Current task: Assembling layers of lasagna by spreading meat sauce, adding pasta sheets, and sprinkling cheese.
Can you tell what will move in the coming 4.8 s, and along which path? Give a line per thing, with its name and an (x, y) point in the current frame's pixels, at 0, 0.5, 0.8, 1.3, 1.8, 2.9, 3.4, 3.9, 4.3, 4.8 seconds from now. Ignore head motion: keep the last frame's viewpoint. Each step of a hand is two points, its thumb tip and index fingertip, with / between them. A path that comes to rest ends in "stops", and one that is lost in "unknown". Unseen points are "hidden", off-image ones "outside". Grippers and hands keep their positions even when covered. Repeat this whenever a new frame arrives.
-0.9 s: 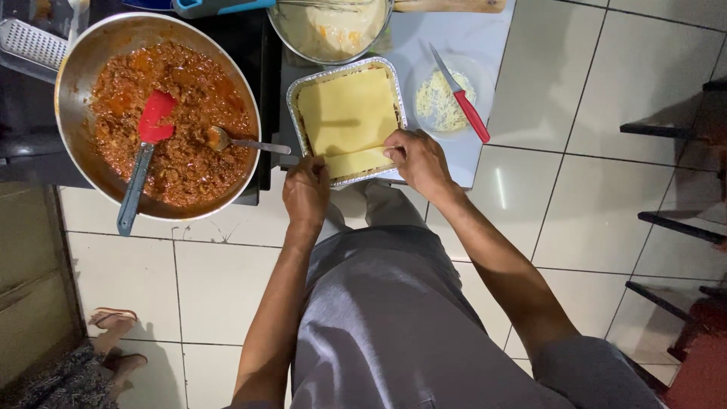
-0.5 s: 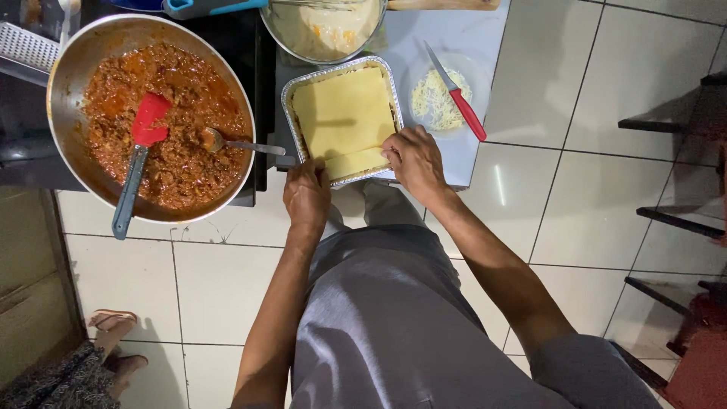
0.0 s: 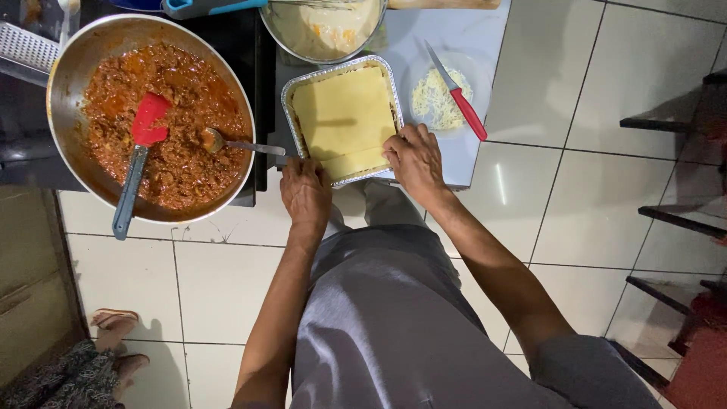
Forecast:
left hand: (323, 171)/(317, 168) (316, 177)/(307, 161) (335, 197)/(333, 181) (338, 196)/(336, 179) (348, 192)/(345, 178) (327, 194)/(324, 181) (352, 190)/(349, 178) (350, 192)/(344, 172) (349, 192)/(341, 171) (340, 196)/(346, 181)
right hand: (385, 155)/(388, 150) (409, 154)/(400, 137) (385, 188)/(388, 169) (400, 180)/(396, 169) (383, 183)/(387, 168) (401, 182)/(396, 171) (375, 188)/(376, 175) (375, 186)/(379, 163) (384, 187)/(384, 167) (456, 142)/(461, 121)

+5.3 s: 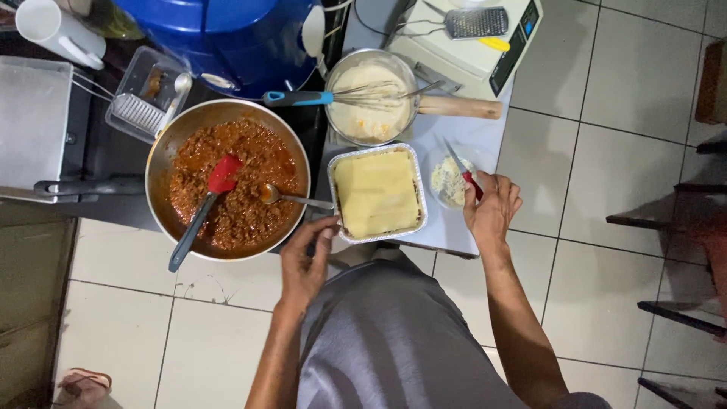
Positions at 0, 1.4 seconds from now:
left hand: (330, 233)/(336, 221) outside
right hand: (467, 188)/(477, 173) outside

